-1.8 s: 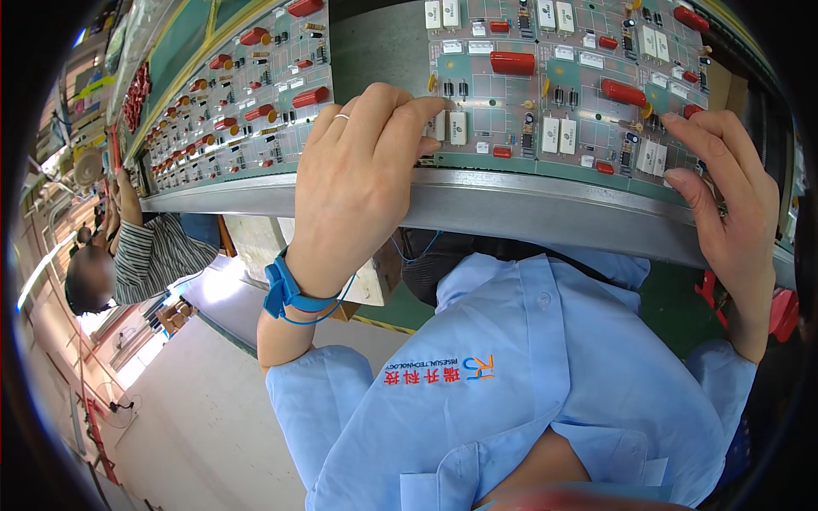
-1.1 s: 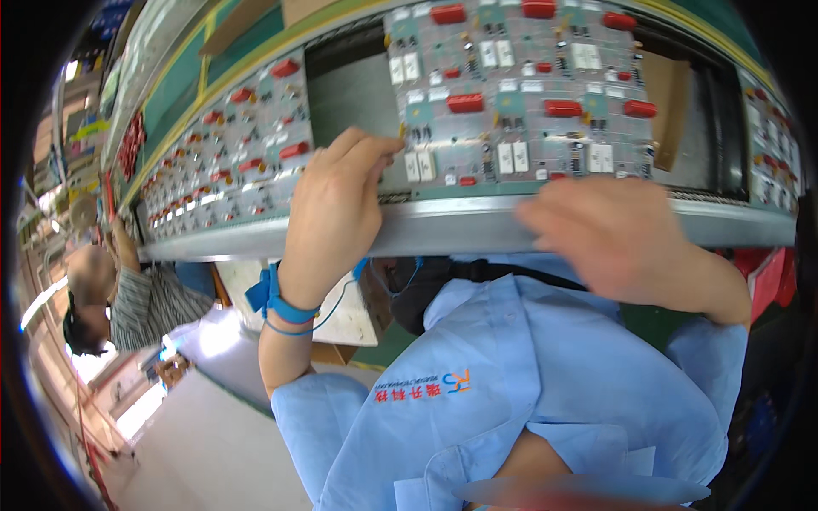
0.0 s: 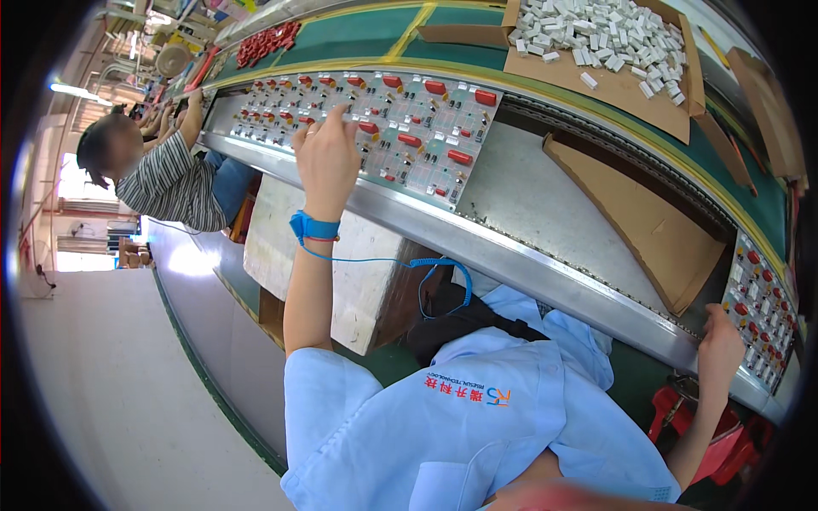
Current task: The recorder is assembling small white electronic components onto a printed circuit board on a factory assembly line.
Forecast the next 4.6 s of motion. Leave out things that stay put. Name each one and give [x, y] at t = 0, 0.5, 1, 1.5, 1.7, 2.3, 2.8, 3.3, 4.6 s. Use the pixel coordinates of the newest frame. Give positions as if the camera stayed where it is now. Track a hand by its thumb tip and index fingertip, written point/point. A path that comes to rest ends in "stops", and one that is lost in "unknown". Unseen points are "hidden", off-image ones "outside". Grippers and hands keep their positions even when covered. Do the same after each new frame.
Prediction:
green circuit board panel: [760, 313] [780, 344] [778, 335] stops
green circuit board panel: [419, 134] [422, 136] [578, 198] [598, 208] stops
white ceramic resistor: hidden hidden [646, 91] [643, 94] [646, 89] [675, 136] [647, 208] stops
white ceramic resistor: hidden hidden hidden hidden hidden [545, 23] [569, 92] [578, 111] [594, 180]
left hand: [351, 126]/[348, 109] [353, 138]/[343, 117] [498, 201]/[515, 169] [599, 60]/[589, 36] [599, 72]/[595, 53] outside [565, 64]/[568, 84] [573, 107]/[579, 103] [579, 186]/[594, 172]
right hand: [715, 325]/[712, 310] [748, 314]/[749, 307] [661, 94]/[644, 76] [647, 100]/[640, 80] [648, 102]/[648, 80] [675, 155]/[668, 121] [652, 226]/[647, 189] [652, 226]/[644, 179] [660, 122]/[654, 103]

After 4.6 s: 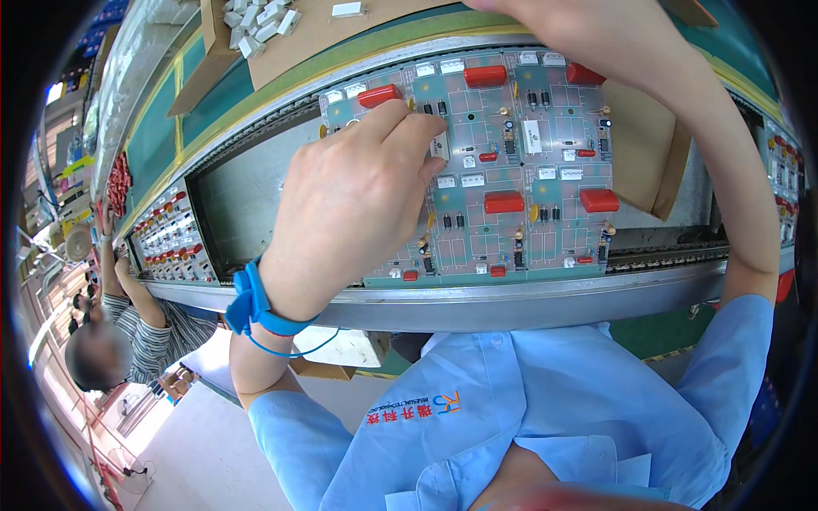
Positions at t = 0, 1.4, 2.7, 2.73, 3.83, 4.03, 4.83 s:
white ceramic resistor: hidden [318, 136] [429, 144] stops
white ceramic resistor: hidden hidden [586, 66] [597, 86] [545, 247] [543, 249] [536, 253]
white ceramic resistor: hidden hidden hidden hidden [318, 150] [316, 166] [389, 228]
left hand: [423, 165]/[431, 132] [294, 119]/[332, 86] [406, 165]/[408, 135] [399, 166]/[405, 135] [349, 160]/[354, 118] [328, 170]/[346, 132] [397, 243]/[417, 193]
right hand: outside [570, 140]/[551, 108] [577, 83]/[546, 68] [574, 96]/[541, 77] [563, 261]/[561, 234] [563, 261]/[560, 234] outside

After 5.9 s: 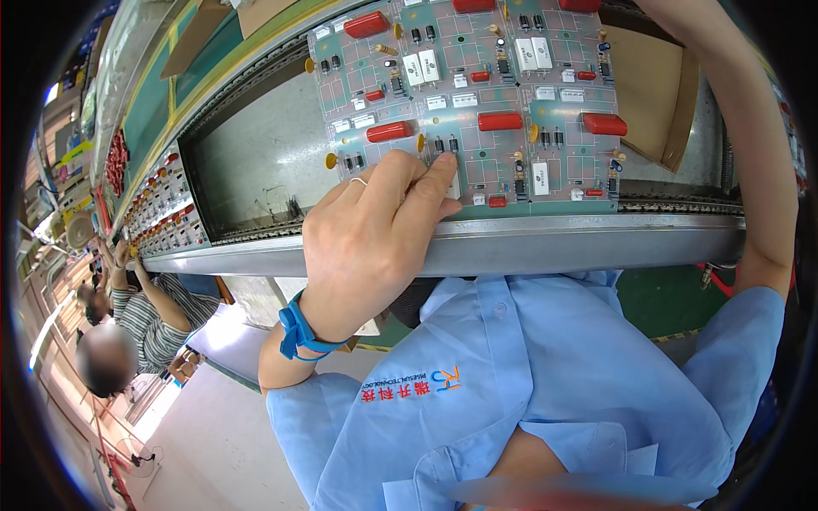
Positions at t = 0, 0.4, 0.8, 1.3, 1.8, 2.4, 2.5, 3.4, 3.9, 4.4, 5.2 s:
green circuit board panel: [460, 92] [460, 92] [460, 92] [460, 92] [460, 92] [460, 92] [460, 92] [459, 95] [463, 105] [568, 93] [568, 93]
white ceramic resistor: [452, 181] [444, 189] [571, 183] stops
white ceramic resistor: hidden [557, 35] [602, 167] [568, 174] [563, 175] [557, 172] [555, 171] [618, 177] [653, 181] stops
white ceramic resistor: hidden hidden hidden hidden [378, 143] [426, 184] [425, 184] [556, 183] stops
left hand: [436, 202]/[444, 161] [433, 201]/[436, 165] outside [334, 50]/[334, 30] [375, 170]/[382, 123] [422, 201]/[419, 166] [422, 198]/[417, 165] [366, 186]/[348, 154] [346, 187]/[351, 170] [280, 11]/[279, 4] [331, 14]/outside
right hand: outside [557, 52]/[533, 49] [612, 194]/[588, 138] [582, 194]/[581, 164] [573, 196]/[570, 166] [579, 193]/[568, 160] [580, 193]/[568, 159] [491, 199]/[464, 167] [422, 17]/outside outside [499, 36]/[468, 28]

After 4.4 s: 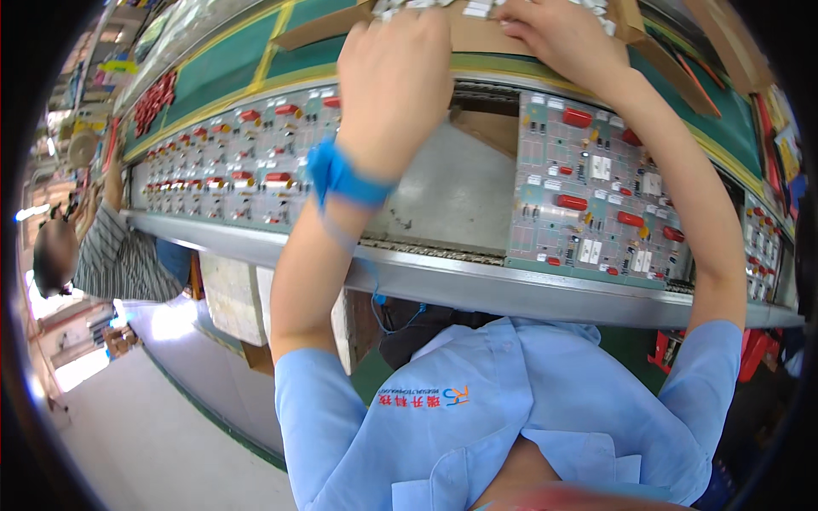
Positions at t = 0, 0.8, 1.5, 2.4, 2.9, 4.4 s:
white ceramic resistor: hidden [496, 87] [520, 150] stops
white ceramic resistor: hidden [587, 131] [618, 152] [577, 146] [544, 150] [573, 160]
left hand: [438, 49]/[437, 43] [488, 79]/[513, 73] [510, 162]/[508, 134] [479, 39]/[469, 25] [470, 10]/outside [484, 128]/[499, 91]
right hand: [509, 31]/[511, 20] [579, 144]/[560, 130] [616, 163]/[604, 140] [586, 158]/[573, 132] [561, 157]/[543, 125] [555, 103]/[540, 84]

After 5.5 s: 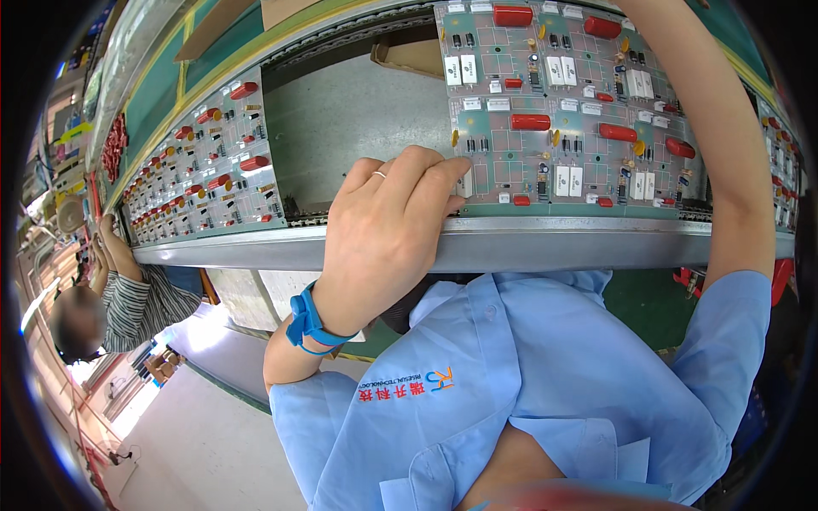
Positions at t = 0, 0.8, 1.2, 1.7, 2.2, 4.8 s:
green circuit board panel: [575, 102] [596, 119] [599, 113] [599, 113] [599, 113] hidden
white ceramic resistor: [465, 181] [524, 181] [524, 181] [524, 181] [524, 181] hidden
white ceramic resistor: hidden [563, 83] [547, 176] [538, 181] [536, 181] hidden
left hand: [452, 200]/[461, 166] [477, 193]/[490, 162] [431, 185]/[438, 155] [437, 188]/[437, 161] [426, 186]/[435, 159] outside
right hand: outside [596, 126]/[553, 109] [567, 193]/[536, 137] [562, 192]/[521, 145] [586, 172]/[536, 124] unknown

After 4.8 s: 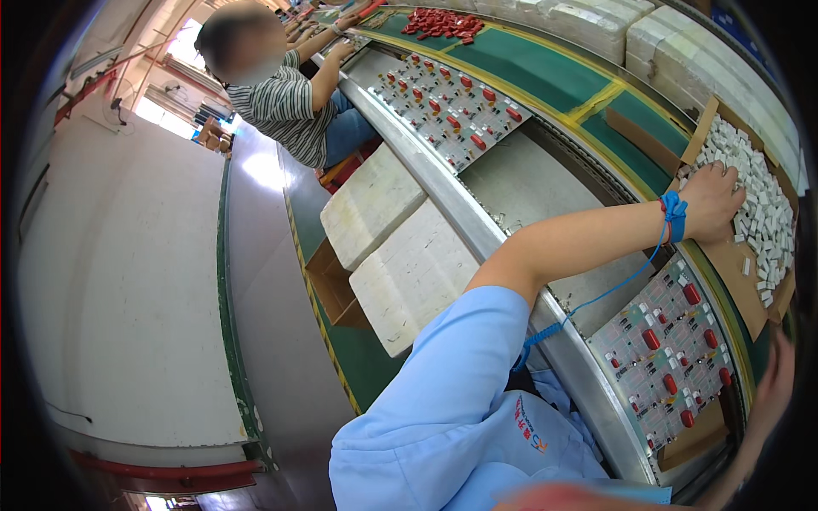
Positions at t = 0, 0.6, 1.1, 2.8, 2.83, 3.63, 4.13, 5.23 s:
white ceramic resistor: hidden hidden hidden [684, 239] [682, 236] [681, 253] [681, 252] [675, 335]
handful of white ceramic resistors: hidden [733, 206] [731, 173] [656, 244] [653, 242] [654, 254] [644, 259] hidden
left hand: [724, 227]/[730, 198] [726, 215]/[732, 198] [740, 148]/[738, 154] [683, 234]/[695, 232] [681, 231]/[693, 227] [684, 237]/[690, 251] [678, 251]/[684, 239] [663, 338]/[680, 326]

